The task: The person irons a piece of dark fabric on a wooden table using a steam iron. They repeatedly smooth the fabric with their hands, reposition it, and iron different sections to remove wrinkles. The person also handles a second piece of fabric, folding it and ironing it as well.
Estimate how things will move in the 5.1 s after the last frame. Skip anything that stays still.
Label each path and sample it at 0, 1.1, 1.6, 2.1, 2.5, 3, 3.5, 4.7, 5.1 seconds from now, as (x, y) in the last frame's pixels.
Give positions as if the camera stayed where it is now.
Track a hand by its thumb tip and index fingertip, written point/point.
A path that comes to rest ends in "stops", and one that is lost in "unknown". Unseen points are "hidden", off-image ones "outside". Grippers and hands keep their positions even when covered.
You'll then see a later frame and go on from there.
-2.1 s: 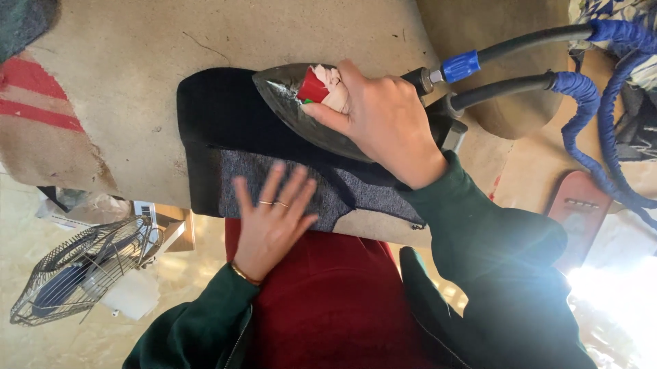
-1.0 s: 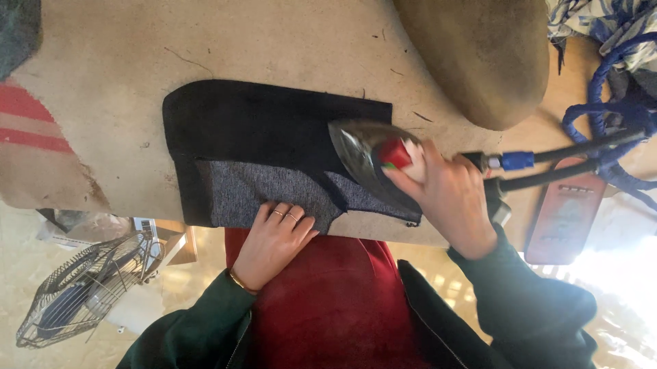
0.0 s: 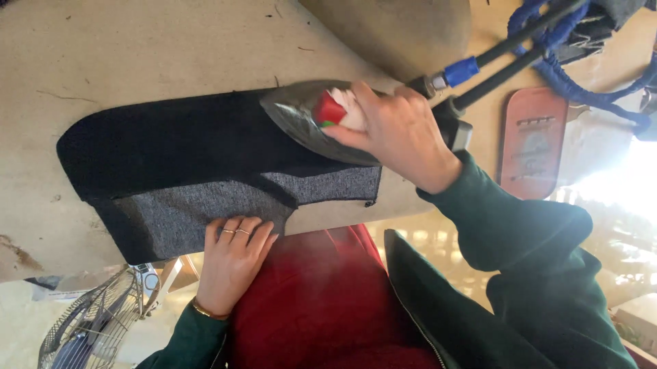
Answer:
steam iron with red-tipped handle and hoses: (344, 121) (314, 114) (192, 118) (123, 142) (110, 141) (132, 131) (129, 128) outside (51, 140)
dark navy fabric piece with grey lining: (218, 172) (218, 172) (218, 172) (217, 180) (184, 205) (184, 205) (223, 178) (250, 151) (250, 151)
left hand: (272, 236)/(270, 227) (271, 236)/(271, 230) (179, 235)/(163, 235) (164, 258)/(163, 261) (160, 224)/(104, 211) (147, 225)/(106, 214) (158, 258)/(150, 249) (161, 210)/(113, 190) (155, 215)/(107, 198)
right hand: (331, 131)/(363, 106) (300, 110)/(340, 90) (161, 118)/(202, 91) (68, 132)/(119, 103) (53, 135)/(95, 97) (83, 123)/(126, 87) (78, 121)/(122, 83) outside outside

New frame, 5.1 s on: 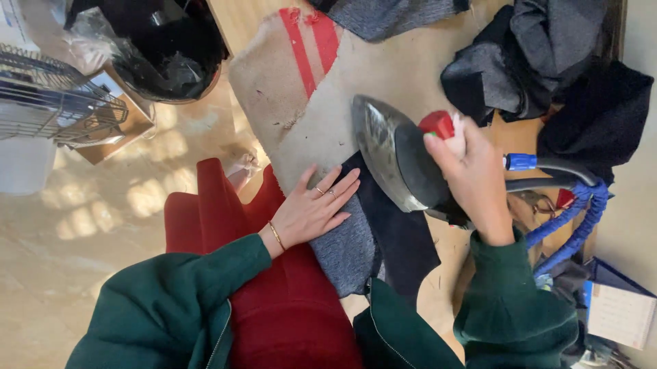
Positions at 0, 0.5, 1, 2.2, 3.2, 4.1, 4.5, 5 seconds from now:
steam iron with red-tipped handle and hoses: (416, 159) (419, 173) (415, 176) (387, 179) (396, 173) (427, 255) (423, 291) (416, 253)
left hand: (352, 211)/(363, 180) (352, 244)/(367, 205) (339, 256)/(355, 225) (294, 211)/(288, 203) (318, 221)/(326, 199) (314, 188)/(313, 173) (358, 162)/(356, 139) (351, 163)/(359, 140)
right hand: (429, 137)/(448, 130) (419, 161)/(431, 157) (418, 157)/(427, 150) (383, 173)/(398, 166) (394, 161)/(409, 154) (430, 255)/(450, 258) (429, 290)/(444, 296) (417, 255)/(437, 253)

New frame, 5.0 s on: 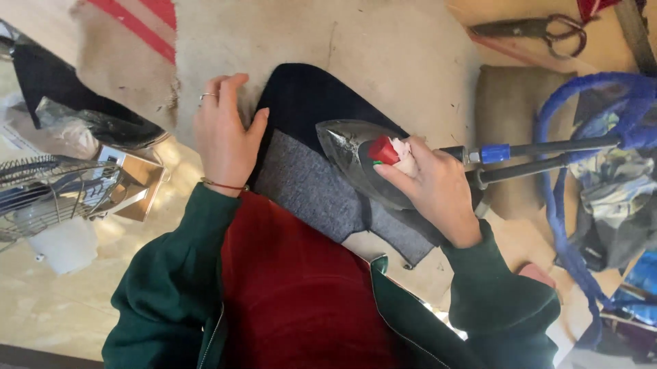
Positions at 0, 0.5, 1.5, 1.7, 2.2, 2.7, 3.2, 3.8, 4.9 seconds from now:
steam iron with red-tipped handle and hoses: (380, 166) (348, 139) (312, 99) (305, 104) (299, 98) (300, 98) (293, 110) (302, 115) (327, 124)
left hand: (264, 108)/(245, 79) (233, 115)/(219, 97) (266, 140)/(253, 113) (249, 142)/(233, 125) (238, 186)/(217, 174) (291, 174)/(267, 141) (273, 205)/(265, 179) (237, 202)/(225, 192) (239, 191)/(237, 187)
right hand: (380, 168)/(405, 155) (346, 138)/(372, 127) (301, 86)/(330, 79) (293, 96)/(321, 84) (290, 91)/(320, 72) (291, 88)/(320, 87) (295, 123)/(315, 99) (296, 122)/(330, 95) (319, 127)/(346, 104)

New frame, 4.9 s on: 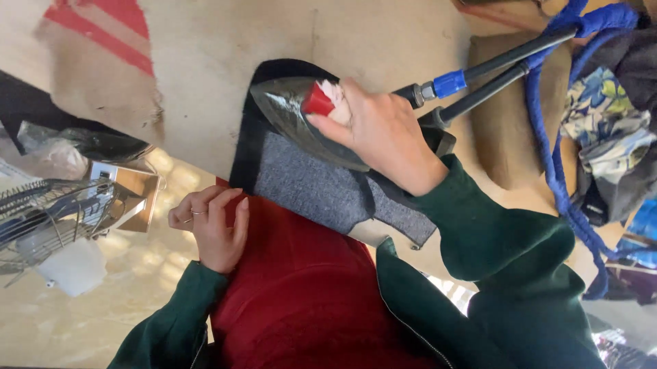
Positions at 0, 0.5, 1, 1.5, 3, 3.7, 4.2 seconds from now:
steam iron with red-tipped handle and hoses: (323, 120) (402, 163) (447, 178) (465, 203) (275, 122) (280, 136) (281, 149)
dark navy fabric piece with grey lining: (318, 169) (318, 169) (318, 169) (318, 169) (318, 169) (329, 173) (332, 183)
left hand: (242, 196)/(240, 193) (247, 194)/(246, 190) (286, 199)/(287, 197) (293, 209)/(298, 203) (231, 214)/(227, 207) (239, 204)/(243, 208) (237, 216)/(239, 217)
right hand: (315, 124)/(340, 95) (394, 171)/(419, 153) (421, 182)/(448, 163) (448, 208)/(472, 197) (264, 113)/(285, 77) (290, 155)/(294, 108) (292, 184)/(296, 136)

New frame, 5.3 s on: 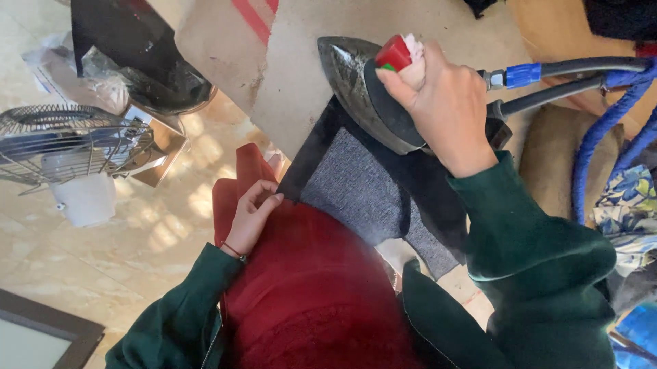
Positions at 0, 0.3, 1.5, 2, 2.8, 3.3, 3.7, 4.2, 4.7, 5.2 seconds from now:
steam iron with red-tipped handle and hoses: (392, 94) (418, 108) (501, 304) (532, 337) (603, 357) stops
dark navy fabric piece with grey lining: (378, 169) (378, 170) (379, 166) (380, 167) (385, 169) (394, 158) (468, 84) (443, 135) (440, 143) (439, 125)
left hand: (280, 195)/(281, 197) (281, 193)/(284, 196) (290, 172)/(299, 164) (284, 159)/(278, 155) (330, 94)/(308, 87) (356, 85)/(342, 80) (430, 215)/(437, 231) (383, 222)/(397, 220) (373, 197)/(374, 198) (397, 233)/(425, 213)
right hand: (381, 74)/(423, 65) (390, 86)/(417, 73) (488, 309)/(490, 301) (553, 352)/(546, 352) (480, 176)/(486, 161) (479, 163)/(487, 160) unknown

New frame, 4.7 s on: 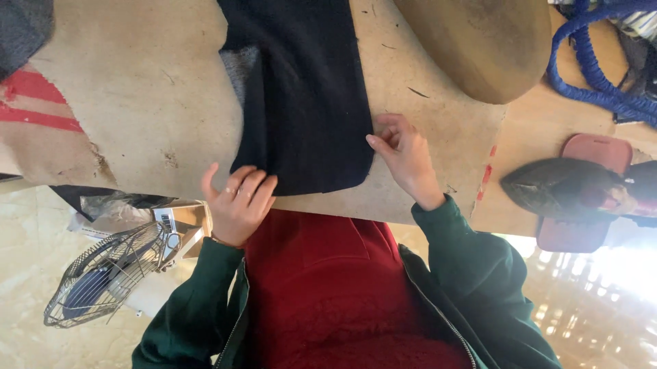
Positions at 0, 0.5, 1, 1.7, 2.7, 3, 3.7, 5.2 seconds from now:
dark navy fabric piece with grey lining: (303, 82) (270, 73) stops
left hand: (274, 180)/(274, 181) (311, 198)/(317, 164) (271, 212)/(278, 199) (282, 87)/(253, 46) (296, 128)/(274, 91) (297, 128)/(276, 91) (286, 198)/(286, 170) (314, 215)/(321, 189)
right hand: (370, 137)/(376, 121) (353, 136)/(352, 103) (353, 142)/(360, 107) (315, 124)/(321, 81) (289, 84)/(277, 38) (277, 70)/(285, 17) (352, 190)/(346, 161) (342, 201)/(330, 194)

